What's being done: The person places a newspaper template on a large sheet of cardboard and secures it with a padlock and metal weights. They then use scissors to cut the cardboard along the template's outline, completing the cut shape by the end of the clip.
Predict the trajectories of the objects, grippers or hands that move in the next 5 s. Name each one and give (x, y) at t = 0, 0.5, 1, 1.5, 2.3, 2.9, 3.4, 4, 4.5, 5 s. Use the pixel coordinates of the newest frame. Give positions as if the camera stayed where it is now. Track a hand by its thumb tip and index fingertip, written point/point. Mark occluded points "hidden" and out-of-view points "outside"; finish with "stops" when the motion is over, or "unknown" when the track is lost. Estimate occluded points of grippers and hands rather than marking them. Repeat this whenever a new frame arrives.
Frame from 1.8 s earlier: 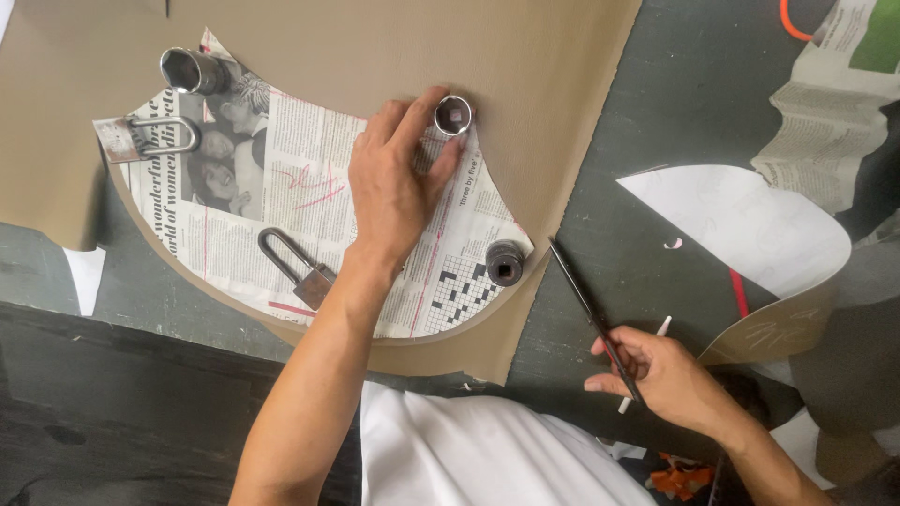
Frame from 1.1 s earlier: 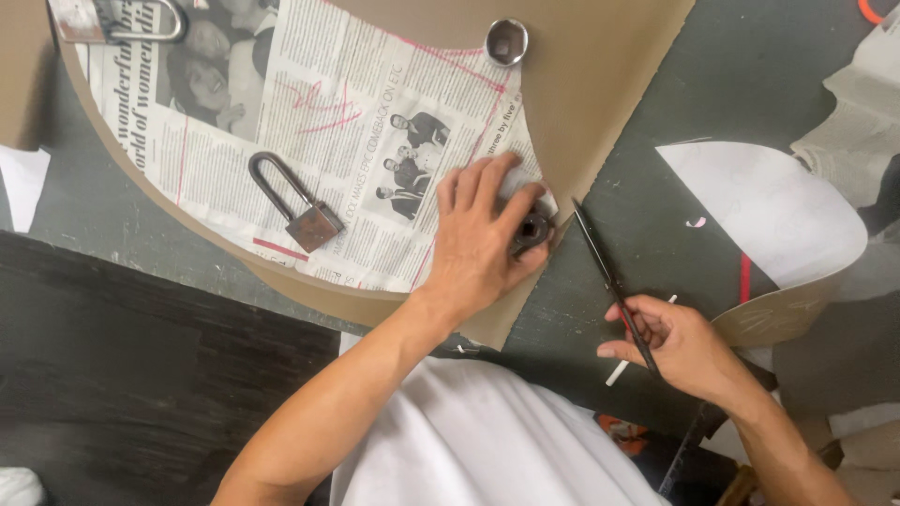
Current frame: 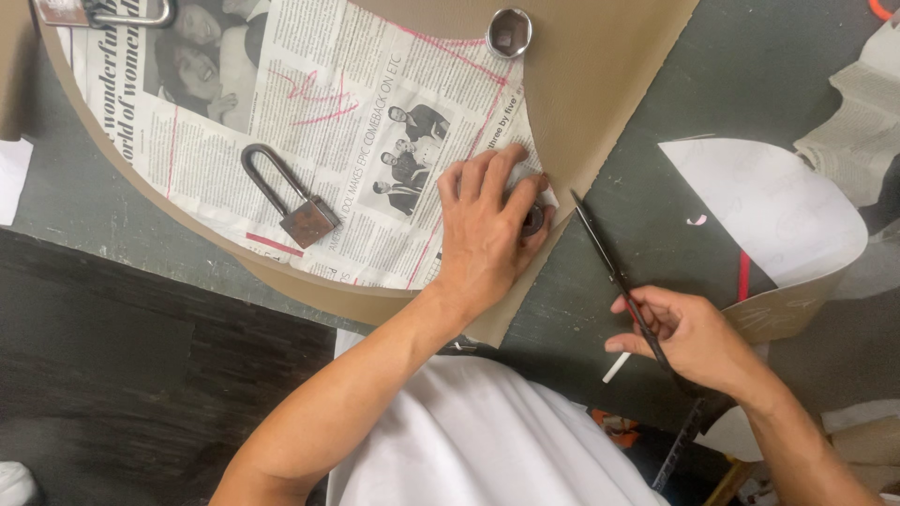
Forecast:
black scissors with red handle: (620, 284) (622, 284) (609, 280) (603, 273) (599, 262) (597, 248) (594, 240) (593, 225) (591, 216) (587, 210)
dark metal socket: (532, 219) (534, 220) (534, 222) (534, 223) (531, 226) (525, 228) (520, 228) (522, 230) (517, 233) (508, 239)
left hand: (546, 217)/(543, 181) (550, 219)/(548, 180) (547, 222)/(545, 184) (546, 222)/(543, 184) (545, 223)/(539, 189) (540, 222)/(541, 194) (535, 222)/(536, 199) (527, 237)/(540, 205) (514, 243)/(539, 214) (498, 248)/(539, 219)
right hand: (613, 348)/(619, 319) (612, 345)/(619, 321) (596, 345)/(610, 321) (591, 339)/(604, 314) (578, 326)/(591, 305) (570, 312)/(585, 291) (563, 303)/(580, 285) (560, 286)/(574, 271) (550, 278)/(569, 266) (540, 271)/(559, 263)

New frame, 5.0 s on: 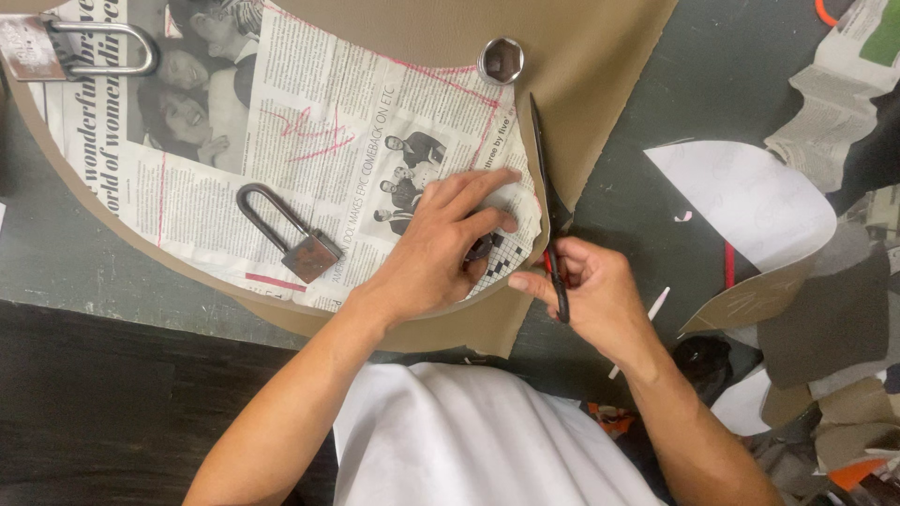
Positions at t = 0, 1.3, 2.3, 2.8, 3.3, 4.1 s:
black scissors with red handle: (551, 218) (541, 188) (537, 162) (536, 161) (549, 157) hidden
small chrome socket: (501, 62) (501, 62) (501, 62) (501, 62) (501, 62) (579, 58)
dark metal socket: (480, 249) (482, 241) (479, 239) (478, 243) (493, 230) (493, 230)
left hand: (471, 260)/(508, 227) (472, 266)/(508, 218) (485, 267)/(495, 222) (479, 270)/(492, 225) (471, 249)/(483, 191) (537, 112)/(528, 47)
right hand: (513, 280)/(531, 272) (497, 251)/(511, 244) (490, 225)/(500, 216) (491, 221)/(503, 214) (512, 223)/(514, 214) outside

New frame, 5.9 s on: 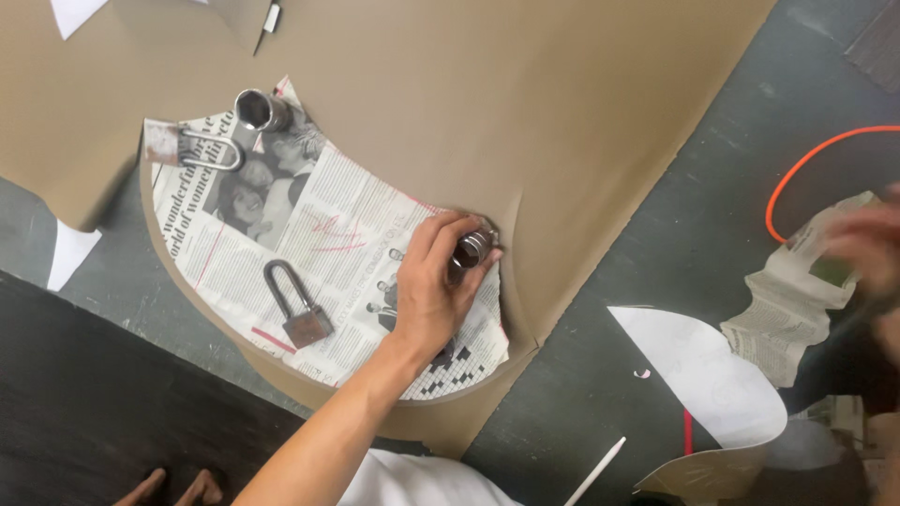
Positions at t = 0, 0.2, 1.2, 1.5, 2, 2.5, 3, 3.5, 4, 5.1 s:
black scissors with red handle: hidden (727, 259) (678, 172) (679, 161) (681, 171) (677, 171) (669, 168) (645, 169) (624, 178) (575, 182)
small chrome socket: (472, 247) (469, 248) (494, 241) (494, 241) (494, 241) (494, 241) (494, 241) (494, 241) (494, 241) (498, 262)
left hand: (496, 255)/(473, 223) (494, 265)/(471, 231) (476, 261)/(481, 219) (476, 247)/(481, 212) (477, 246)/(482, 213) (479, 244)/(483, 214) (480, 244)/(484, 214) (478, 251)/(484, 214) (480, 254)/(483, 215) (489, 270)/(473, 231)

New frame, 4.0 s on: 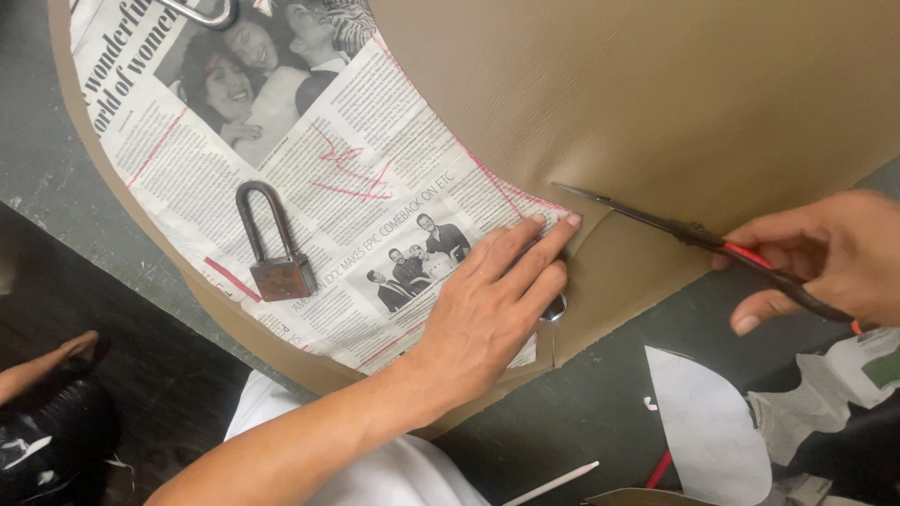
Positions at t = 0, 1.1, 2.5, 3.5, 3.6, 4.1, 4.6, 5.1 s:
black scissors with red handle: (699, 236) (649, 230) (539, 236) (478, 204) (482, 207) (456, 198) (430, 168) (416, 152)
small chrome socket: (554, 306) (534, 306) (341, 217) (343, 198) stops
left hand: (527, 303)/(551, 268) (536, 331)/(535, 288) (374, 245)/(326, 140) (367, 237)/(320, 125) (366, 236)/(317, 124) (205, 76)/outside (199, 12)/outside (195, 10)/outside
right hand: (731, 320)/(721, 266) (668, 318)/(679, 271) (533, 320)/(556, 287) (464, 293)/(482, 257) (465, 293)/(483, 256) (437, 278)/(461, 242) (410, 259)/(439, 223) (393, 250)/(426, 217)

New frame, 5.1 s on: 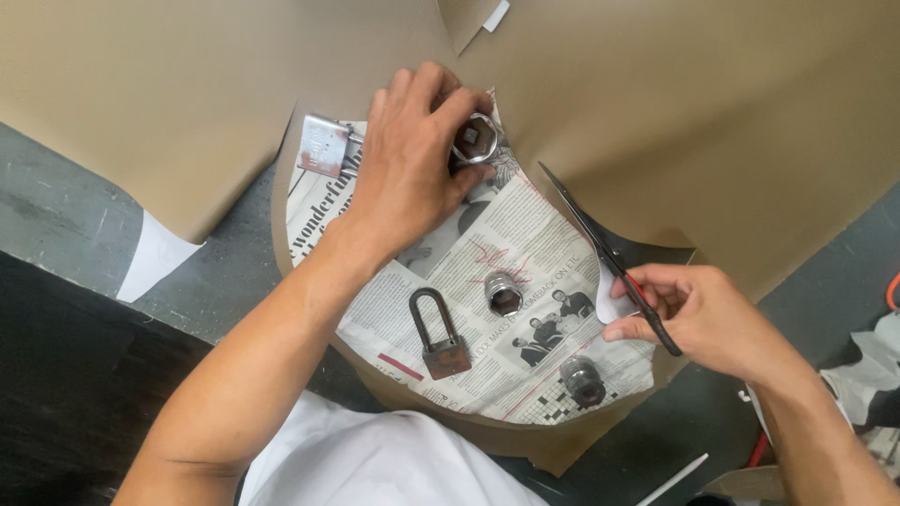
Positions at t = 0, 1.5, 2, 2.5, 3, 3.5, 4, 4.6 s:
black scissors with red handle: (607, 256) (567, 234) (551, 228) (534, 214) (530, 205) (539, 205) (545, 225) (619, 261)
large chrome socket: (474, 139) (472, 141) (467, 141) (461, 140) (465, 141) (463, 165) stops
large brown sheet: (562, 84) (562, 84) (562, 84) (562, 84) (562, 84) (562, 84) (347, 31) (357, 105)
left hand: (485, 176)/(485, 108) (478, 174)/(479, 95) (477, 174)/(477, 96) (473, 177)/(474, 99) (479, 177)/(478, 101) (474, 200)/(477, 102) outside (442, 264)/(382, 204)
right hand: (610, 334)/(615, 304) (550, 311)/(560, 287) (525, 300)/(538, 280) (507, 288)/(518, 268) (503, 273)/(512, 255) (514, 273)/(521, 255) (524, 291)/(530, 276) (638, 324)/(621, 300)

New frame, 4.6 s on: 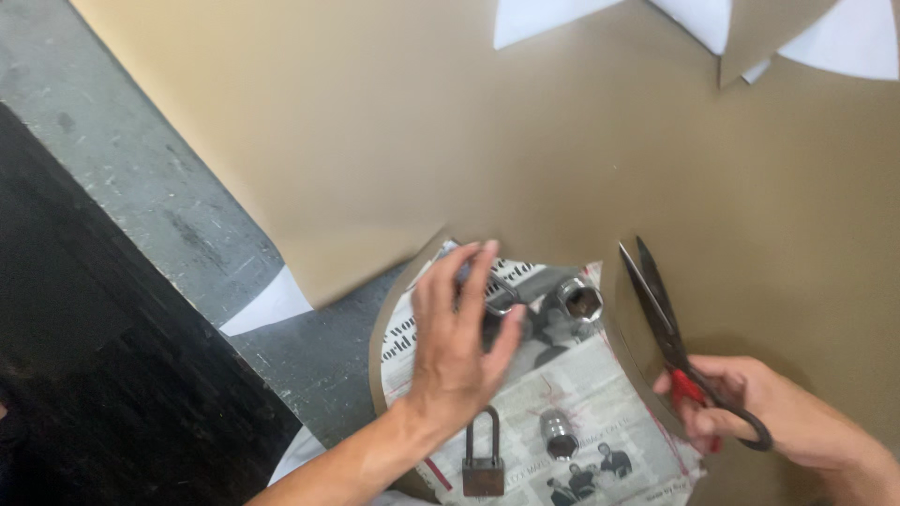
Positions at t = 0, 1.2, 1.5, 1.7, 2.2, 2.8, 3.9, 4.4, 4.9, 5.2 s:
black scissors with red handle: (675, 351) (758, 275) (761, 263) (765, 253) (766, 257) (765, 251) (729, 272) (706, 282) (679, 294) (659, 300)
large chrome socket: (578, 302) (583, 358) (583, 358) (587, 355) (594, 357) stops
left hand: (524, 314)/(493, 246) (586, 386)/(580, 328) (587, 375)/(581, 326) (590, 376)/(584, 326) (595, 381)/(591, 329) (603, 376)/(593, 328) (598, 379)/(597, 324) (600, 370)/(600, 319) (601, 381)/(599, 324) (601, 379)/(597, 325)
right hand: (683, 420)/(664, 389) (861, 342)/(790, 292) (856, 328)/(787, 282) (850, 319)/(784, 275) (855, 314)/(790, 271) (855, 311)/(794, 272) (839, 323)/(792, 281) (804, 338)/(768, 299) (758, 361)/(741, 319) (726, 370)/(716, 331)

